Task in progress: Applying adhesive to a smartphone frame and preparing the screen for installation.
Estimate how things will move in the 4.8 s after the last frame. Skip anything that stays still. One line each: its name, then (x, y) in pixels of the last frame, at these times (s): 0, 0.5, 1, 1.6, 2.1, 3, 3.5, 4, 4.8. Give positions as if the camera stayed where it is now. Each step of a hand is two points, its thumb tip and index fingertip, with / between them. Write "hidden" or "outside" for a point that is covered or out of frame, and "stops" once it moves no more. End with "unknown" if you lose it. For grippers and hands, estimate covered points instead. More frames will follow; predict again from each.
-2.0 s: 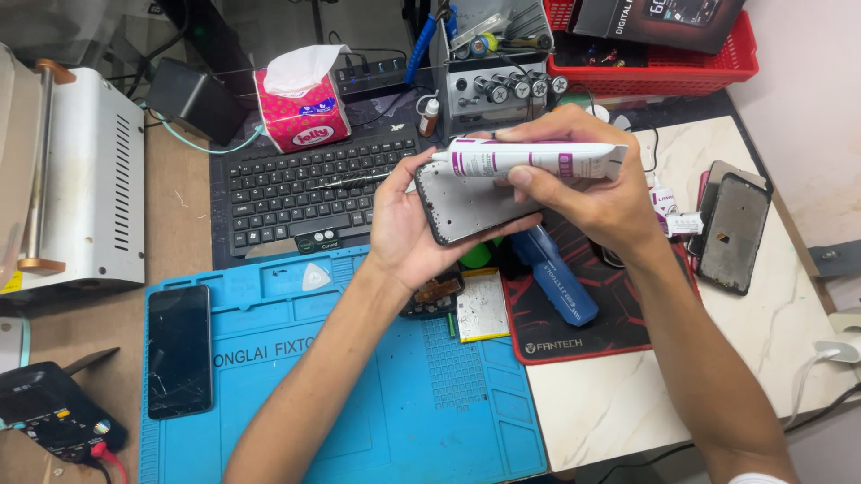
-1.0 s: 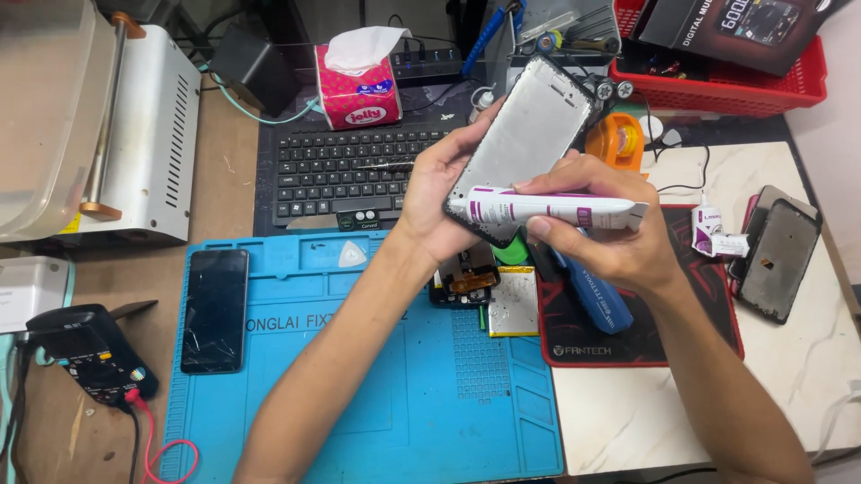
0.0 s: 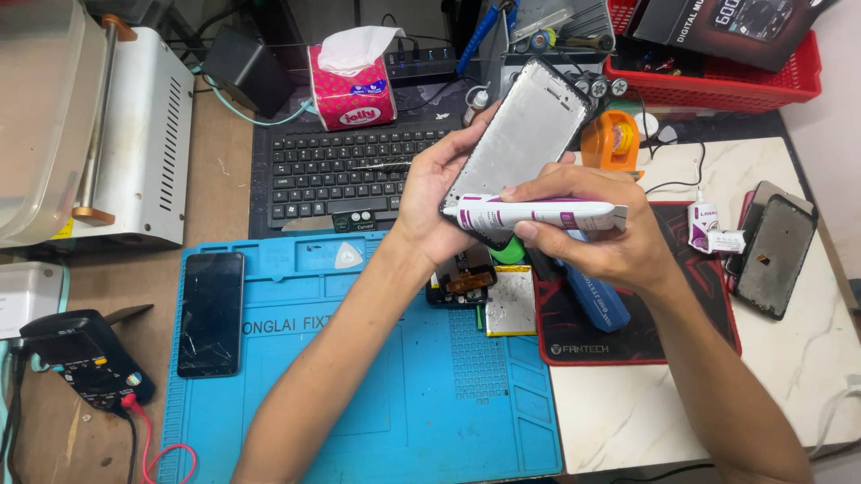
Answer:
silver and black smartphone frame: (515, 153) (515, 154) (517, 154) (519, 157) (513, 172) (524, 182) stops
white and purple adhesive tube: (540, 214) (540, 213) (542, 213) (549, 218) (622, 160) (585, 172) stops
left hand: (482, 125)/(512, 103) (483, 127)/(512, 104) (484, 128)/(514, 103) (486, 131)/(514, 108) (475, 117)/(546, 117) (490, 130)/(551, 136) stops
right hand: (519, 226)/(511, 197) (519, 228)/(512, 200) (522, 229)/(514, 202) (527, 232)/(519, 205) (590, 172)/(596, 132) (563, 183)/(563, 153) (562, 184)/(561, 155) (563, 183)/(560, 155) (564, 187)/(557, 162)

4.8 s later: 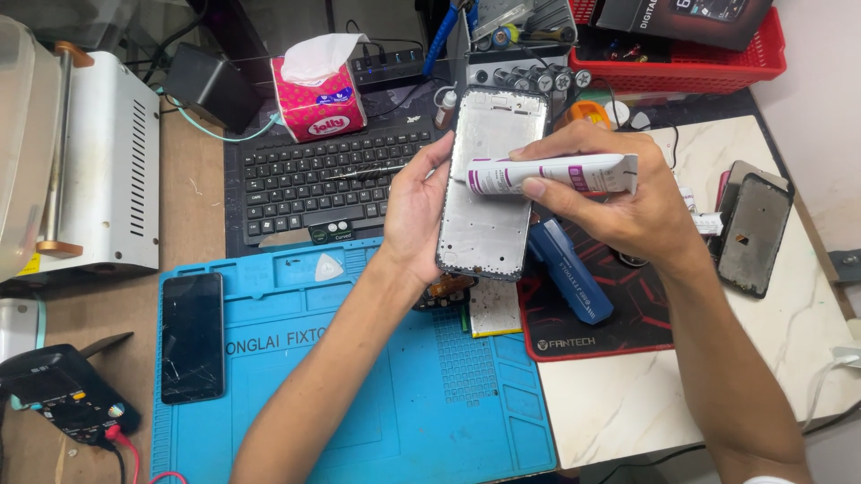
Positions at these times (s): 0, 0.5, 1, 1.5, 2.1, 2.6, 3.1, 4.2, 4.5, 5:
white and purple adhesive tube: (549, 175) (550, 172) (548, 178) (548, 180) (548, 181) (546, 184) (546, 185) (545, 187) (544, 191) (542, 195)
right hand: (529, 187)/(521, 161) (529, 184)/(522, 157) (527, 190)/(519, 164) (527, 192)/(519, 164) (526, 197)/(516, 168) (526, 198)/(517, 169) (527, 199)/(516, 171) (524, 203)/(514, 174) (523, 208)/(513, 176) (521, 210)/(512, 179)

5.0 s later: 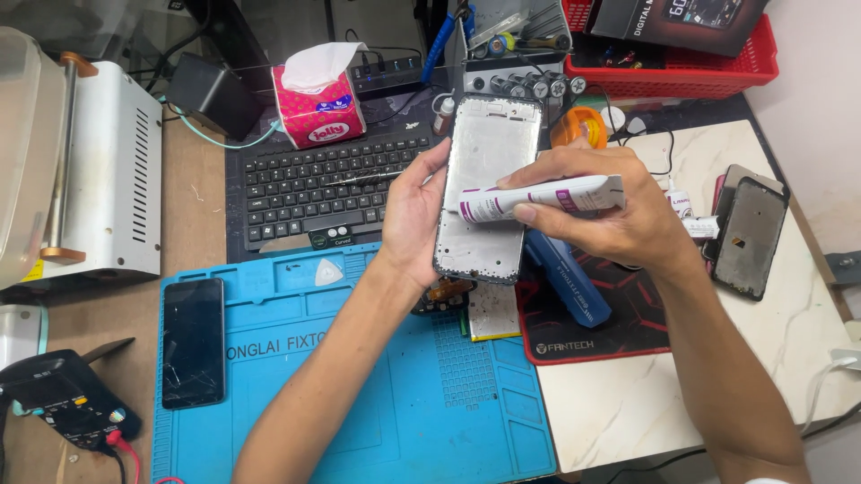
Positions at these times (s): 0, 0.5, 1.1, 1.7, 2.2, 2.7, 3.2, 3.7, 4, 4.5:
right hand: (517, 214)/(508, 184) (518, 215)/(509, 184) (516, 217)/(505, 188) (514, 219)/(503, 188) (513, 218)/(502, 191) (513, 223)/(500, 194) (511, 225)/(500, 198) (515, 222)/(500, 192) (512, 226)/(499, 199) (510, 229)/(499, 203)

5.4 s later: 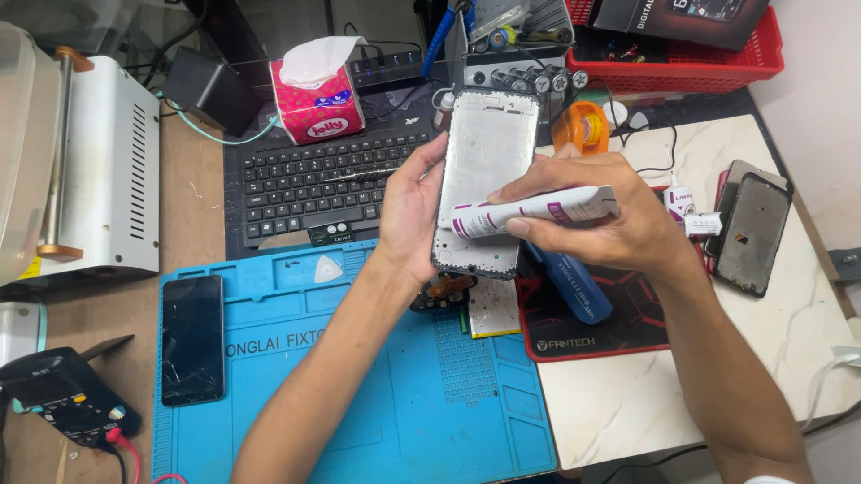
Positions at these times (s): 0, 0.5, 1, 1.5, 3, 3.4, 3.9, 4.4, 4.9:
white and purple adhesive tube: (531, 212) (531, 215) (530, 216) (528, 219) (527, 220) (525, 224) (524, 225) stops
right hand: (511, 232)/(498, 203) (510, 232)/(496, 209) (508, 235)/(494, 211) (507, 236)/(493, 214) (505, 237)/(492, 214) (505, 241)/(490, 215) (504, 241)/(489, 216) (504, 245)/(487, 219) (502, 250)/(487, 226)

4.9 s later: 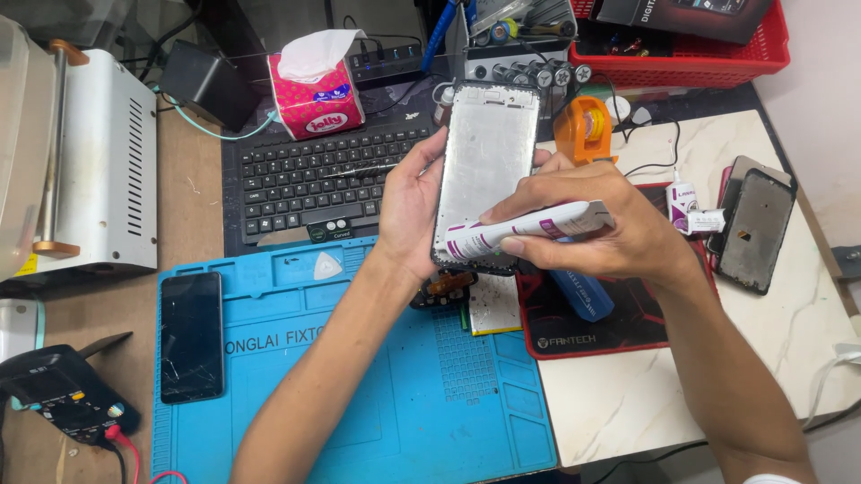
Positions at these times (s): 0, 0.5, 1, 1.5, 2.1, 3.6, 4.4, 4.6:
silver and black smartphone frame: (486, 177) (485, 178) (487, 180) (503, 220) (506, 223) (497, 223) (467, 216) (468, 218)
white and purple adhesive tube: (525, 229) (525, 228) (582, 139) (588, 138) (577, 146) (593, 135) (589, 152) (584, 158)
left hand: (451, 129)/(515, 126) (451, 130)/(512, 127) (447, 126)/(516, 128) (461, 132)/(548, 172) (465, 136)/(552, 166) (464, 138)/(544, 166) (451, 128)/(524, 161) (453, 129)/(526, 159)
right hand: (504, 248)/(489, 223) (504, 247)/(490, 225) (554, 147)/(556, 118) (562, 143)/(567, 115) (552, 151)/(555, 124) (565, 139)/(571, 110) (566, 152)/(583, 123) (566, 155)/(580, 130)

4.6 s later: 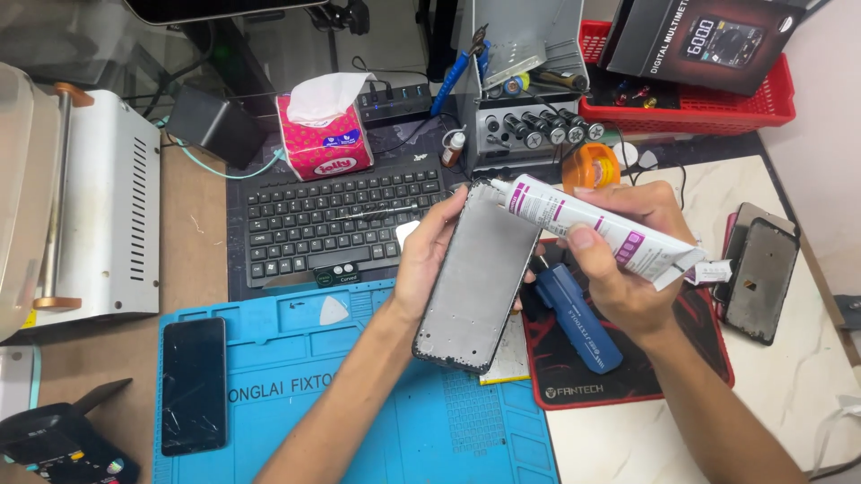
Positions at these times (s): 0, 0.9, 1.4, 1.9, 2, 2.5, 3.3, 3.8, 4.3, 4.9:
white and purple adhesive tube: (599, 227) (575, 232) (578, 232) (581, 233) (584, 228) (582, 229) (582, 229) (555, 246) (549, 256) (548, 255)
left hand: (465, 189)/(538, 218) (466, 195)/(533, 207) (467, 196)/(533, 208) (469, 196)/(535, 210) (470, 196)/(535, 215) (470, 197)/(537, 213) (477, 195)/(532, 213) stops
right hand: (580, 224)/(595, 199) (560, 232)/(574, 211) (560, 231)/(573, 209) (562, 231)/(573, 208) (564, 228)/(576, 206) (564, 229)/(575, 205) (564, 226)/(572, 205) (536, 246)/(541, 221) (526, 264)/(528, 236) (528, 261)/(529, 236)

